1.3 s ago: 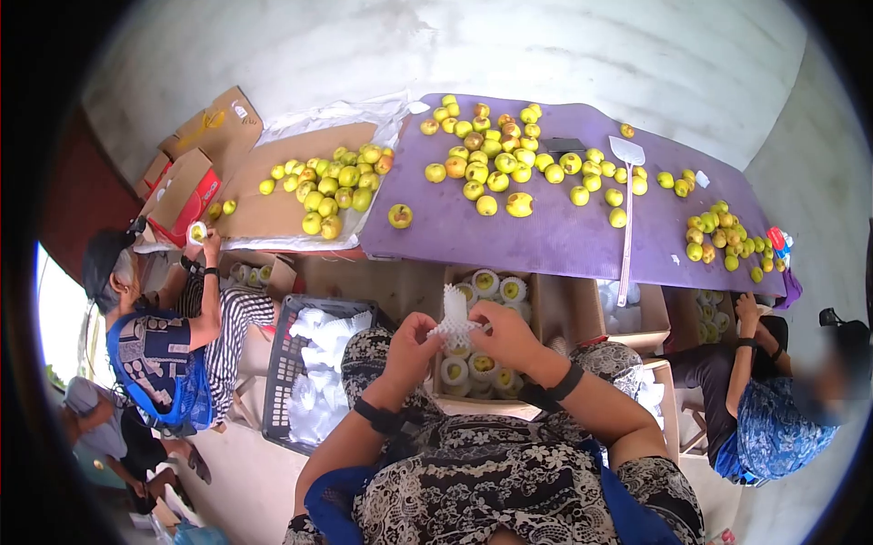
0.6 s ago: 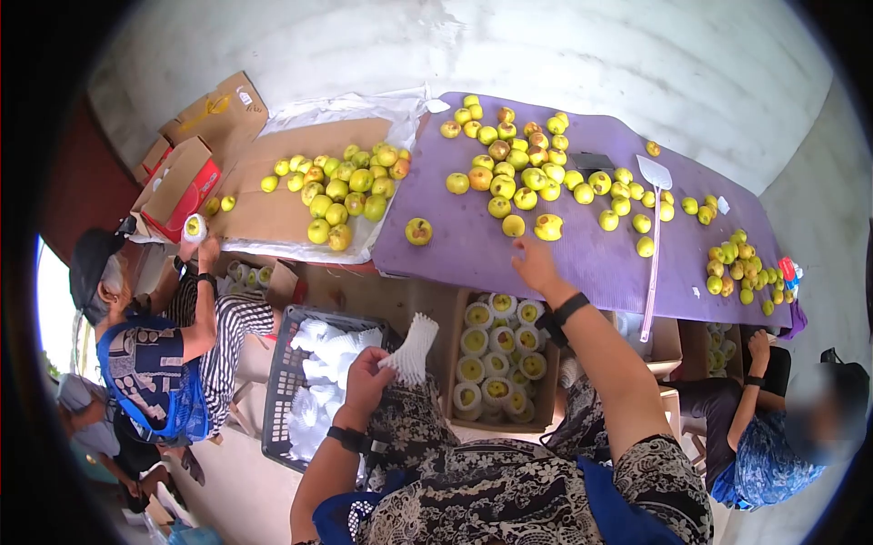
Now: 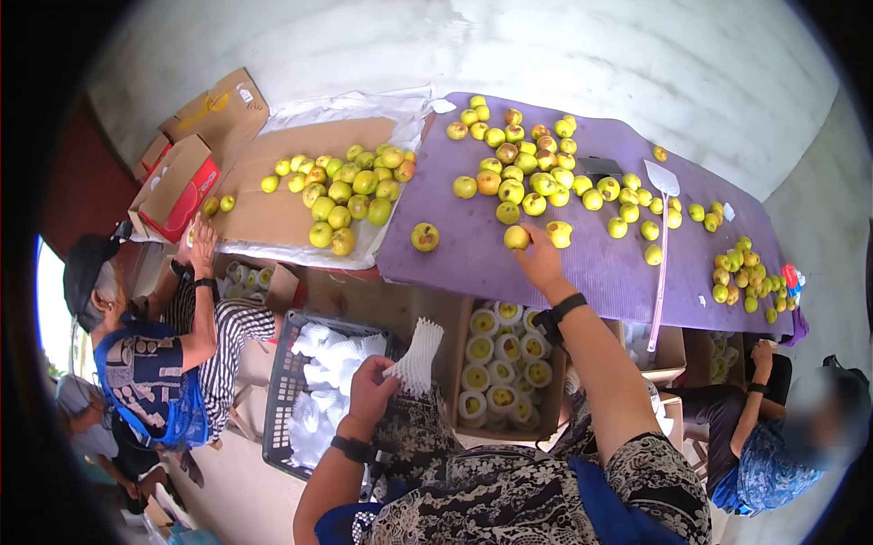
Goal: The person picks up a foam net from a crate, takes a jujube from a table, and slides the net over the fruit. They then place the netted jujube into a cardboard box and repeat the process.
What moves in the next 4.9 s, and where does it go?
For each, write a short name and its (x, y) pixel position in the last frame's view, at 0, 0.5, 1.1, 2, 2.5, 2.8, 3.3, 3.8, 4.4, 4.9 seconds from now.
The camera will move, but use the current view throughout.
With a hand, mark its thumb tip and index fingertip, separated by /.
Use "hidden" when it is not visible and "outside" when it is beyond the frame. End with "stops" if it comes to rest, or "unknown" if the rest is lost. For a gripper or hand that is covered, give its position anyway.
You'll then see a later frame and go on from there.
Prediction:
white foam net sleeve: (416, 356) (424, 358) (462, 383) (469, 382) (474, 374) (464, 384) (466, 381) (463, 384) (472, 387) (492, 415)
yellow-green jujube: (516, 237) (532, 321) (486, 402) (498, 399) (496, 394) (489, 406) (475, 410) (485, 405) (484, 414) (483, 422)
left hand: (399, 379)/(393, 367) (412, 372)/(406, 367) (462, 393)/(452, 383) (471, 407)/(474, 399) (467, 403)/(503, 386) (452, 395)/(498, 380) (439, 396)/(489, 378) (446, 391)/(492, 375) (473, 422)/(504, 386) (500, 446)/(490, 395)
right hand: (522, 252)/(522, 226) (540, 337)/(526, 299) (492, 423)/(489, 388) (498, 419)/(497, 377) (495, 422)/(514, 385) (487, 427)/(494, 398) (507, 413)/(507, 403) (497, 422)/(495, 400) (499, 424)/(507, 415) (536, 404)/(522, 410)

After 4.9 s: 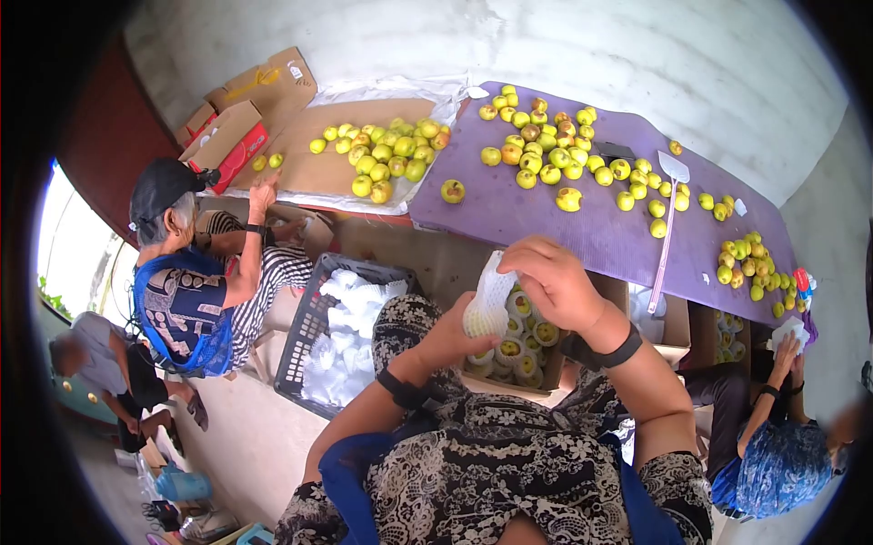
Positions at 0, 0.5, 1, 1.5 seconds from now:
left hand: (496, 341)/(492, 299) (488, 342)/(468, 297) stops
right hand: (523, 272)/(510, 269) (523, 276)/(522, 266) (515, 291)/(509, 293) (515, 320)/(499, 296)

